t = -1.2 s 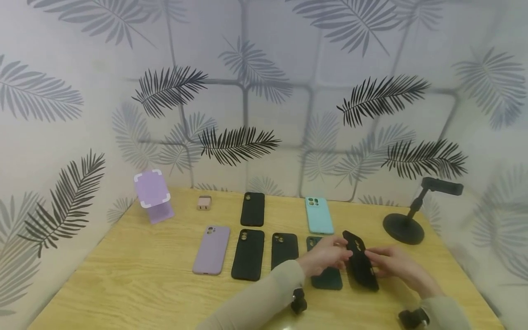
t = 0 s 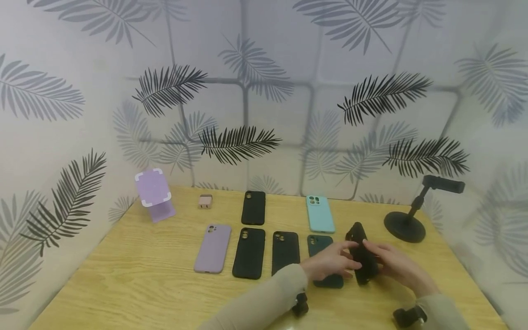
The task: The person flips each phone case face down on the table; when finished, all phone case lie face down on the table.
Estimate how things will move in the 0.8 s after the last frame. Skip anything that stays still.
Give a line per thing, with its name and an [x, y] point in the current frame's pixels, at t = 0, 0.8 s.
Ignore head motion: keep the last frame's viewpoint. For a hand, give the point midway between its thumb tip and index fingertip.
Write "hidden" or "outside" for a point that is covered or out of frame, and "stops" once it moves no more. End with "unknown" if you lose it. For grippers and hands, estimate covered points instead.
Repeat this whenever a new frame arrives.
right hand: [354, 238] [367, 248]

